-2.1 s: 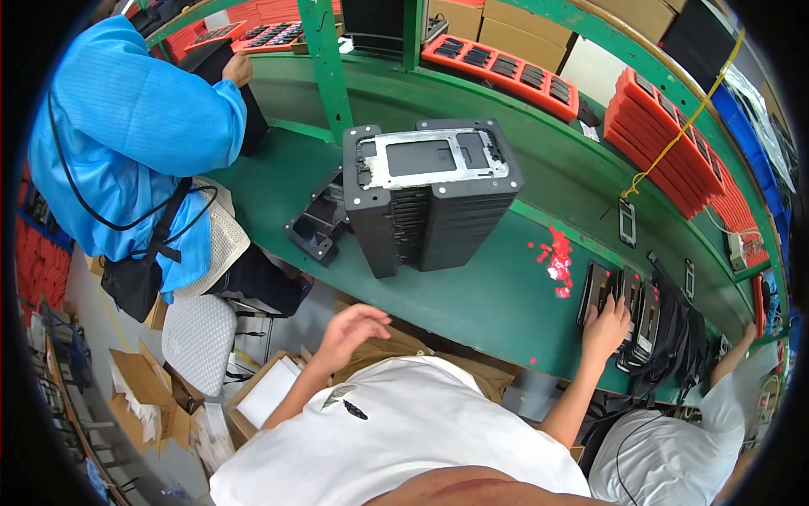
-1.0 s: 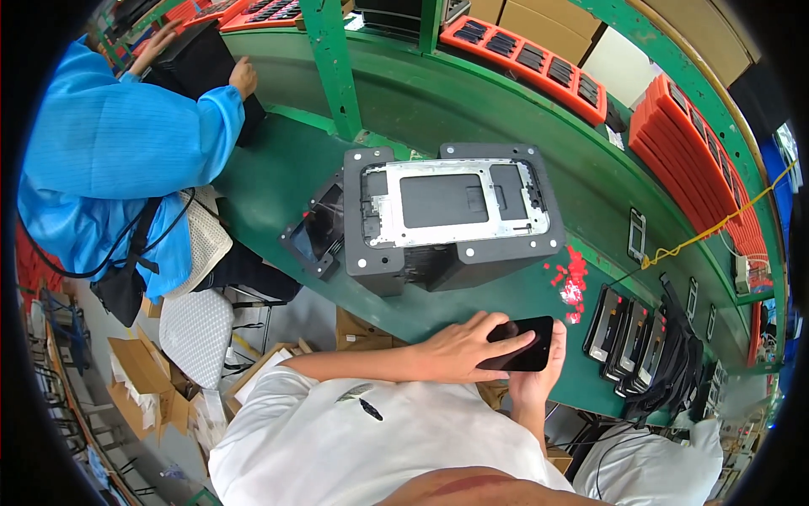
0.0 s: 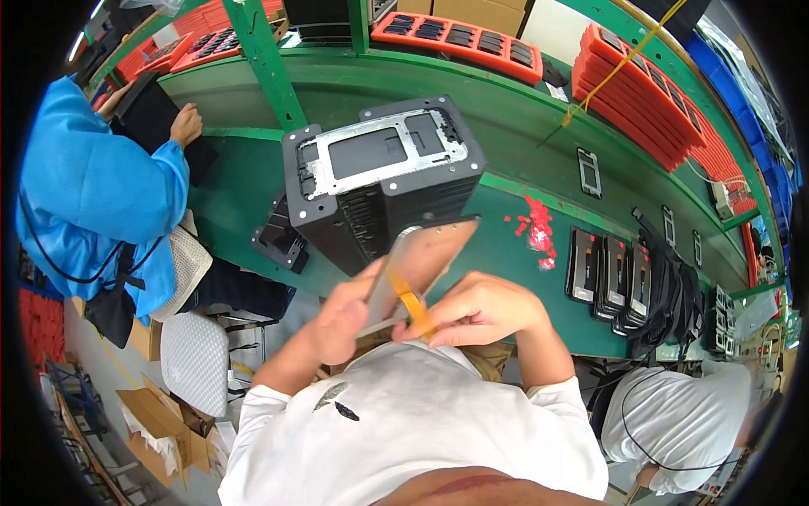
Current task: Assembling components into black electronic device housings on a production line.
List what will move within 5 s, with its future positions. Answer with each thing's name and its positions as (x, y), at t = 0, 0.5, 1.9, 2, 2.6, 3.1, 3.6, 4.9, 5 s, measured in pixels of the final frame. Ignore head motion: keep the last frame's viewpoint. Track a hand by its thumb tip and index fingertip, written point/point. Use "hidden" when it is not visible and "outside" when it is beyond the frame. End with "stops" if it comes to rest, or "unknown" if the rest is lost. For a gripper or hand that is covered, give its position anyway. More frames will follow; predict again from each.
phone screen panel: (417, 269) (387, 123) (383, 133) (389, 132) (397, 146) (397, 146) (388, 147) (278, 236) (277, 239)
thin pick tool on yellow cord: (551, 134) (551, 134) (551, 134) (551, 134) (551, 134) (523, 223) (447, 198) (572, 187) (579, 193)
left hand: (357, 302)/(421, 272) (365, 159)/(357, 69) (294, 161)/(313, 123) (297, 158)/(316, 122) (317, 175)/(339, 134) (309, 187)/(330, 129) (328, 211)/(332, 127) (286, 235)/(270, 210) (285, 242)/(269, 215)
right hand: (438, 341)/(408, 316) (495, 89)/(472, 72) (446, 135)/(450, 99) (454, 142)/(458, 103) (539, 153)/(521, 124) (480, 211)/(451, 215) (414, 210)/(394, 211) (578, 191)/(546, 192) (586, 196)/(555, 196)

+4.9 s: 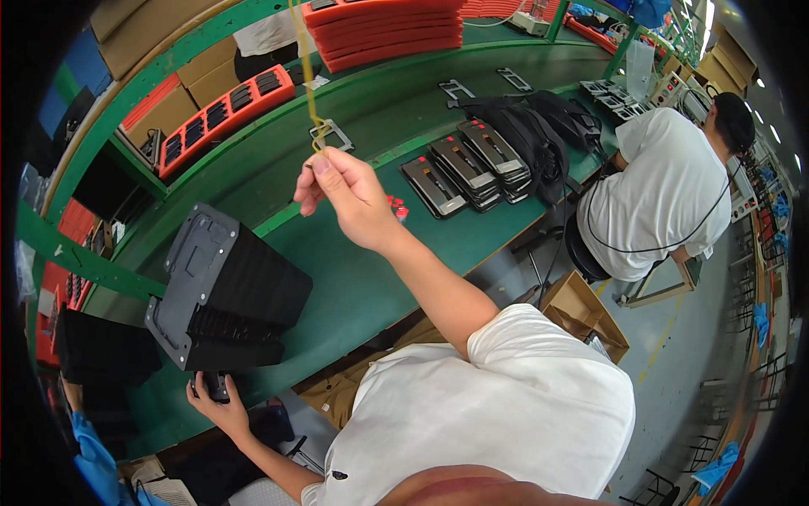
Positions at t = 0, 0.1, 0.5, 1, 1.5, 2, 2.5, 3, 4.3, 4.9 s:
phone screen panel: (434, 186) (434, 186) (434, 186) (434, 186) (434, 186) (434, 186) (434, 186) hidden (327, 302) (324, 299)
silver metal phone frame: (331, 135) (331, 135) (331, 135) (331, 135) (304, 150) (337, 135) (167, 272) (175, 307) (185, 280) (185, 280)
thin pick tool on yellow cord: (320, 158) (331, 156) (334, 149) stops
left hand: (223, 377)/(197, 370) (226, 382)/(200, 374) (229, 384)/(197, 379) (234, 382)/(197, 374) (201, 344)/(122, 317) (202, 331)/(138, 305) (203, 325)/(135, 310) (219, 328)/(166, 302) (368, 310)/(363, 284) (349, 307)/(353, 292)
right hand: (318, 160)/(305, 184) (329, 155)/(315, 179) (333, 152)/(319, 176) (357, 179)/(359, 159) (317, 145)/(315, 143) (356, 124)/(366, 121) (218, 177)/(224, 167) (194, 264)/(212, 247) (374, 334)/(355, 322) (398, 311)/(384, 304)

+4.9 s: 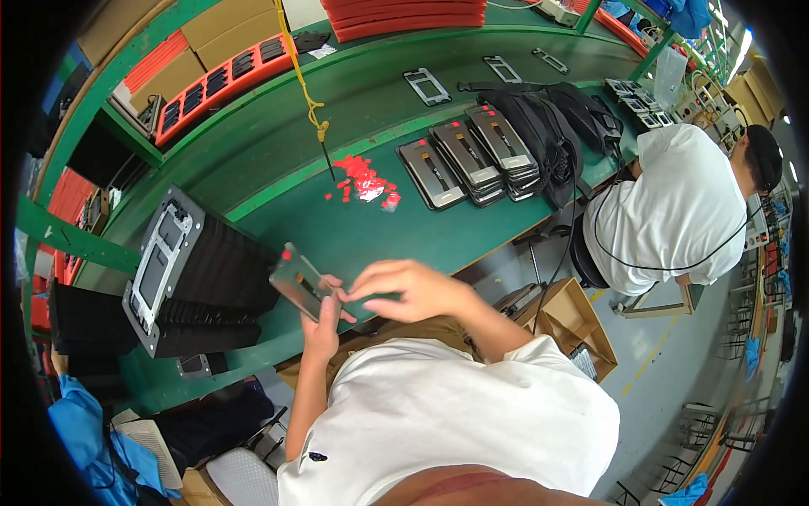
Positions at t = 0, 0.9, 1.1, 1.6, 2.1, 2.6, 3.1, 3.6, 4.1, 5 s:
phone screen panel: (305, 283) (305, 290) (309, 289) (325, 286) (337, 290) (308, 277) (308, 278) (308, 277) (311, 278) (141, 288)
left hand: (325, 297)/(332, 281) (314, 306)/(330, 283) (309, 307)/(329, 280) (307, 311)/(336, 283) (338, 322)/(326, 277) (281, 296)/(323, 272) (282, 295)/(321, 271) (283, 295)/(321, 271) (287, 294)/(326, 273) (135, 369)/(85, 316)
right hand: (373, 309)/(358, 301) (603, 153)/(612, 159) (466, 217)/(462, 207) (322, 283)/(314, 270) (335, 285)/(335, 282) (345, 230)/(342, 224) (341, 249)/(339, 244) (378, 222)/(372, 209) (584, 128)/(587, 118) (237, 187)/(223, 177)

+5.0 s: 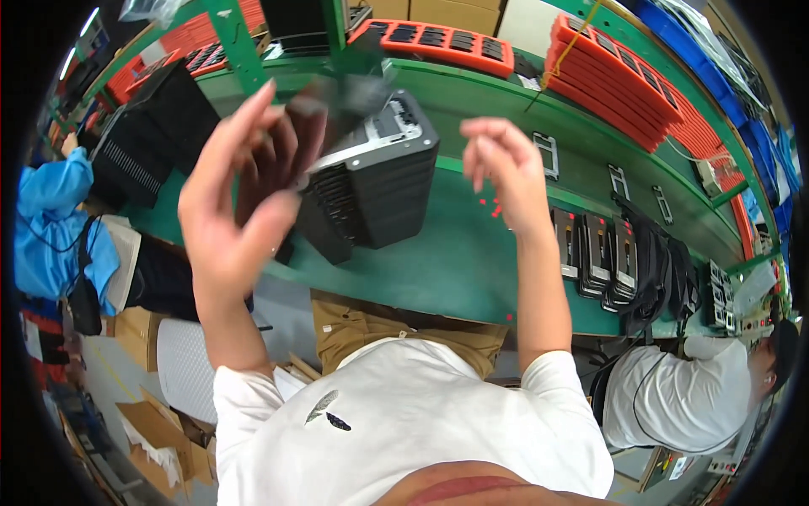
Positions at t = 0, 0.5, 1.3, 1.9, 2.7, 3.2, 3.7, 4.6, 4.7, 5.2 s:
phone screen panel: (310, 133) (365, 113) (358, 125) (364, 133) (340, 137) (274, 127) (263, 229) (255, 241) (256, 239) (266, 219)
silver metal phone frame: (545, 154) (545, 154) (545, 154) (545, 154) (545, 154) (545, 154) (545, 154) (545, 154) (545, 154) (484, 139)
thin pick tool on yellow cord: (532, 101) (532, 101) (532, 101) (532, 101) (354, 185) (541, 117) (535, 181) stops
left hand: (295, 188)/(266, 94) (355, 138)/(339, 75) (344, 150)/(329, 76) (295, 167)/(297, 121) (309, 195)/(304, 123) (261, 147)/(255, 140) (272, 239)/(247, 213) (268, 239)/(240, 215) (266, 239)/(236, 217) (279, 243)/(243, 217)
right hand: (478, 143)/(459, 123) (438, 90)/(422, 82) (408, 114)/(407, 97) (420, 116)/(414, 94) (379, 204)/(359, 209) (552, 109)/(521, 98) (544, 139)/(531, 141) (463, 183)/(465, 184) (461, 178)/(463, 178) (491, 134)/(493, 132)

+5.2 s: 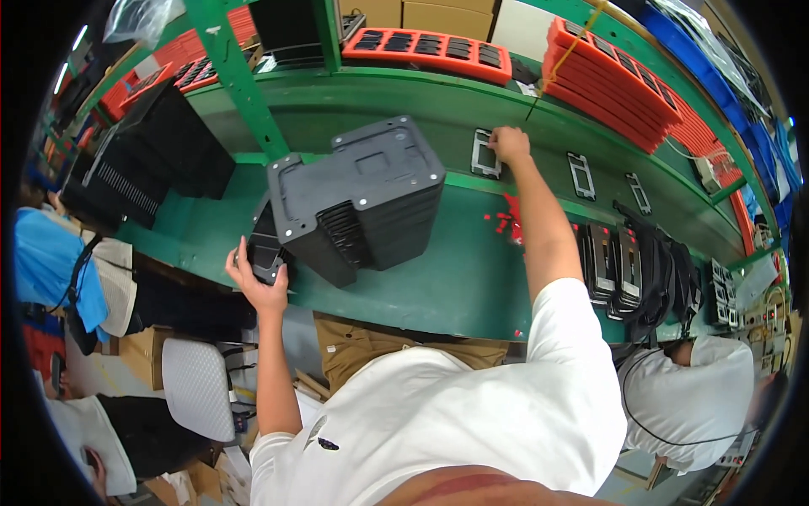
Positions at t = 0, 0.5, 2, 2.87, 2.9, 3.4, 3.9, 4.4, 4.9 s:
phone screen panel: (567, 256) (567, 256) (570, 248) (443, 303) (448, 308) (421, 304) (396, 285) (361, 179) (370, 147)
silver metal phone frame: (487, 153) (611, 184) (348, 167) stops
left hand: (280, 265)/(242, 239) (284, 266)/(241, 239) (351, 315)/(358, 310) (446, 345)/(444, 284) (443, 342)/(442, 282) (422, 330)/(421, 288) (365, 282)/(405, 271) (310, 260)/(310, 169) (356, 172)/(340, 104)
right hand: (491, 144)/(493, 142) (626, 192)/(631, 202) (561, 257)/(570, 238) (449, 311)/(447, 292) (455, 302)/(456, 283) (450, 318)/(448, 314) (469, 265)/(468, 250) (447, 208)/(428, 184) (427, 127)/(414, 110)

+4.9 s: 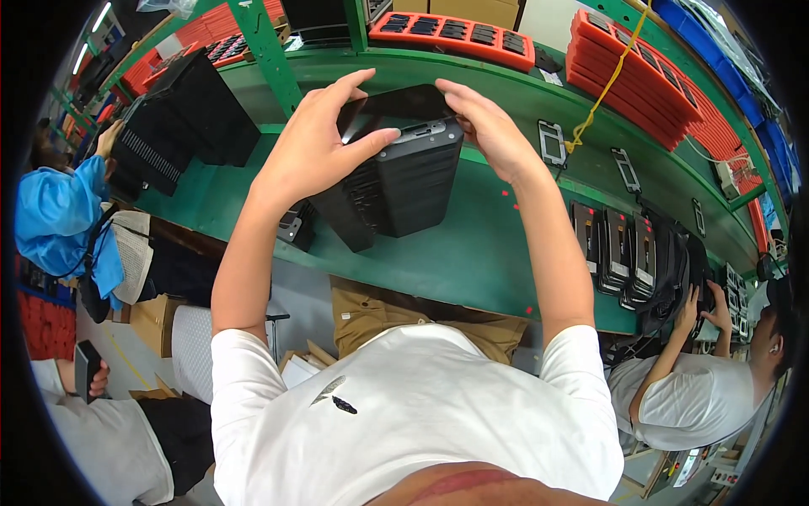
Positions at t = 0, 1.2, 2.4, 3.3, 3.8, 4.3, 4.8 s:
phone screen panel: (394, 110) (381, 129) (313, 108) (292, 198) hidden hidden hidden
silver metal phone frame: (551, 143) (551, 143) hidden (513, 132) (434, 55) (365, 138) (367, 133)
thin pick tool on yellow cord: (561, 167) (561, 167) (514, 81) (520, 107) (524, 125) (524, 125) hidden
left hand: (380, 134)/(368, 71) (319, 161)/(326, 124) (283, 123)/(288, 109) (303, 229)/(270, 191) (302, 227)/(268, 188) (368, 194)/(329, 146) (247, 310)/(298, 291)
right hand: (449, 97)/(438, 84) (575, 123)/(576, 124) (554, 84)/(518, 67) (519, 126)/(516, 123) (456, 58)/(463, 69) (385, 127)/(408, 130) (532, 195)/(539, 190)

